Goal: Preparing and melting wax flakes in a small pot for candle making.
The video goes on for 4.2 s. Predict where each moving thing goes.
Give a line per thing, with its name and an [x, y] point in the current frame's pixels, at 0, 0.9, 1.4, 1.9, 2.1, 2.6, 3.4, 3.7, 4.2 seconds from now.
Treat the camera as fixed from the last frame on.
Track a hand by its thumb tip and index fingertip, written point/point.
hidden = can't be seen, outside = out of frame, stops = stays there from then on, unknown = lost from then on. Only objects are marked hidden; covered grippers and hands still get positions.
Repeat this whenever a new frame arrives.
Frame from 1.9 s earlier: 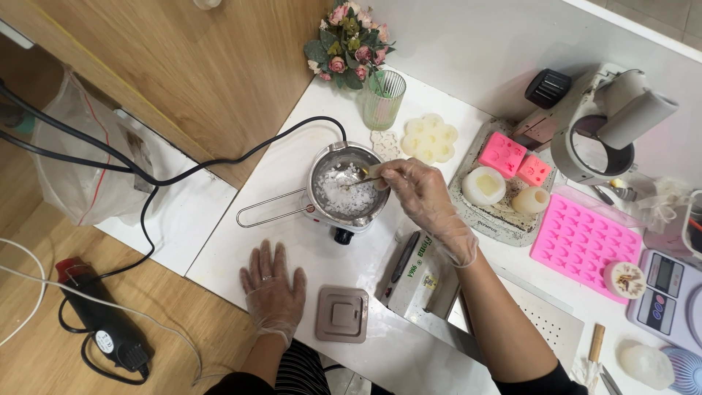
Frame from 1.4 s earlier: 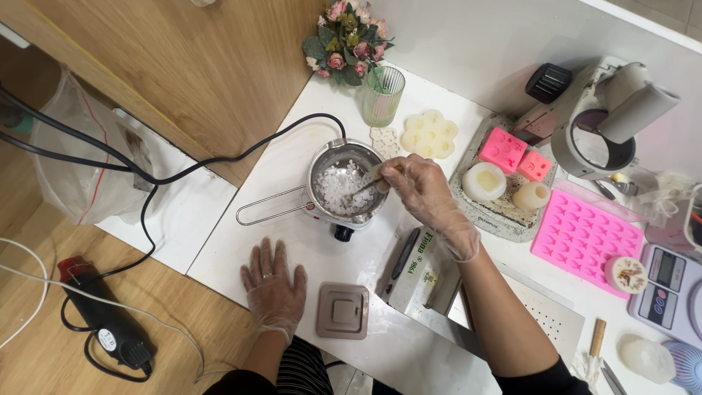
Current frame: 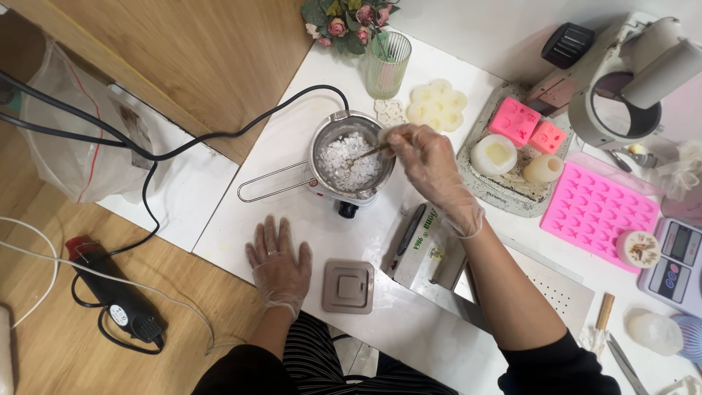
red digital probe thermometer: hidden outside outside outside outside outside [429, 97] [419, 95] [433, 84]
thin red probe cover: hidden outside outside outside outside outside [289, 244] stops
right hand: [389, 140]/[380, 139] outside outside outside outside/[681, 365] outside [500, 73]/[471, 70] [476, 102]/[463, 88] [475, 126]/[470, 88]

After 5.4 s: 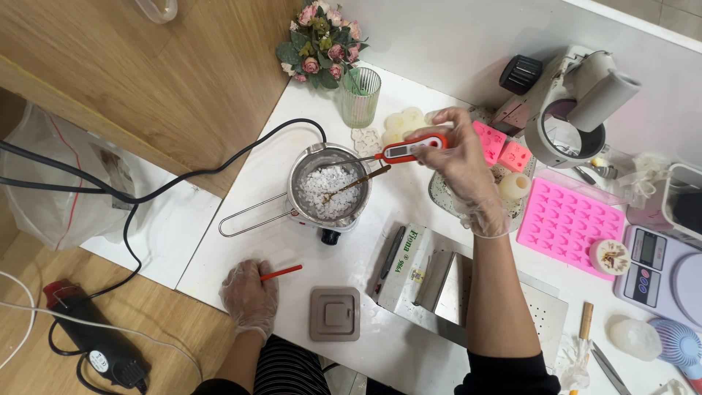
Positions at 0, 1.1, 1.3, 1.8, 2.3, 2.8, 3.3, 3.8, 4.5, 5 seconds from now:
red digital probe thermometer: [386, 155] [372, 159] [374, 158] [376, 159] [374, 159] [373, 159] [374, 158] [375, 159] [374, 160] [356, 166]
right hand: [422, 154]/[436, 120] [395, 146]/[394, 140] [397, 150]/[398, 138] [396, 152]/[399, 139] [396, 152]/[398, 138] [397, 154]/[397, 139] [402, 151]/[400, 138] [406, 150]/[403, 139] [403, 150]/[399, 136] [378, 158]/[374, 137]

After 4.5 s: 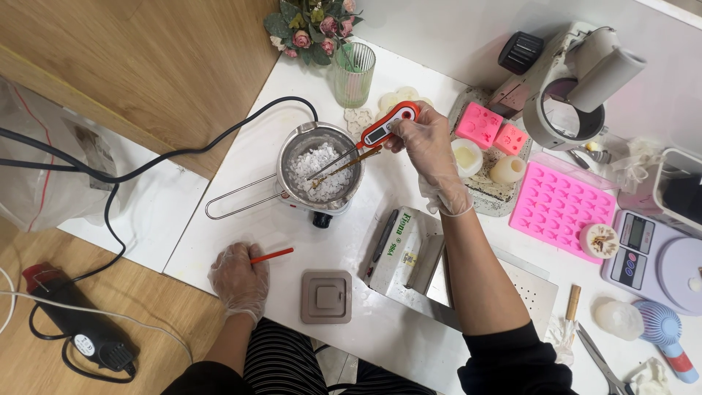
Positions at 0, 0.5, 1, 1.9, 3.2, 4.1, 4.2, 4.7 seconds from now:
red digital probe thermometer: [366, 139] [347, 144] [312, 136] [320, 132] [322, 139] stops
right hand: [396, 129]/[393, 115] [371, 137]/[367, 114] [327, 122]/[312, 102] [335, 114]/[326, 104] [335, 119]/[328, 105] stops

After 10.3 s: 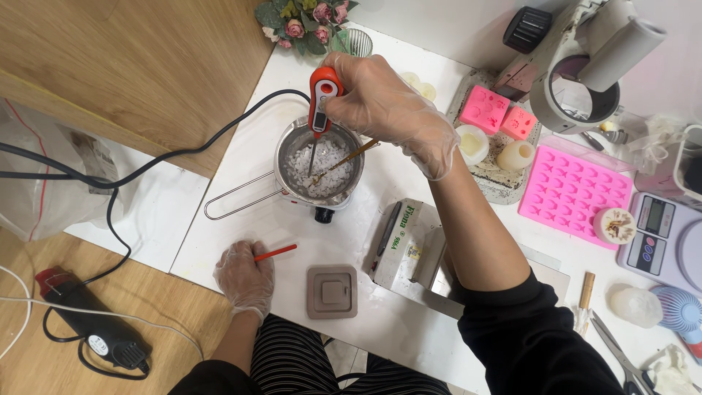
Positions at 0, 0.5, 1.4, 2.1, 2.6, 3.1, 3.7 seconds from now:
red digital probe thermometer: [318, 128] [323, 119] [356, 128] [577, 286] outside outside outside
thin red probe cover: [265, 256] [266, 254] [268, 251] [231, 276] outside outside outside
left hand: [260, 244]/[258, 255] [259, 243]/[257, 254] [261, 241]/[256, 249] [240, 276]/[255, 277] outside outside outside
right hand: [331, 107]/[322, 91] [336, 100]/[330, 88] [364, 131]/[362, 102] [663, 353]/[665, 340] outside outside outside

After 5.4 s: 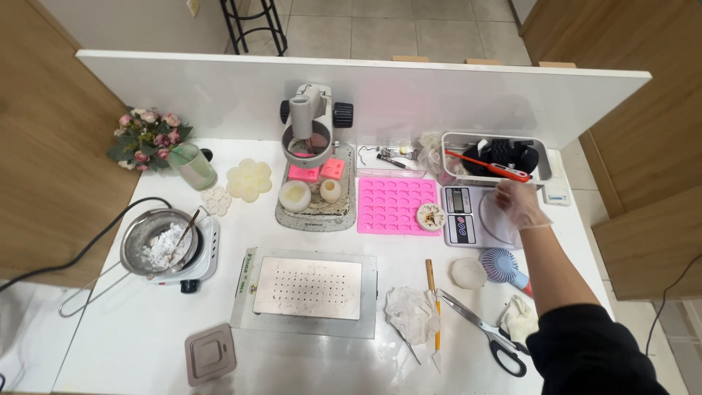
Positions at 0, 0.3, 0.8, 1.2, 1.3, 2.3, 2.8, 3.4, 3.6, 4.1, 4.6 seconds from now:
gold metal stirring spoon: [184, 234] [184, 234] [184, 234] [175, 239] [174, 239] [163, 234] stops
right hand: [499, 182]/[508, 179] [483, 199]/[522, 188] [244, 251]/[247, 230] [172, 212]/[193, 206] [173, 213]/[188, 211] [167, 217]/[162, 215] stops

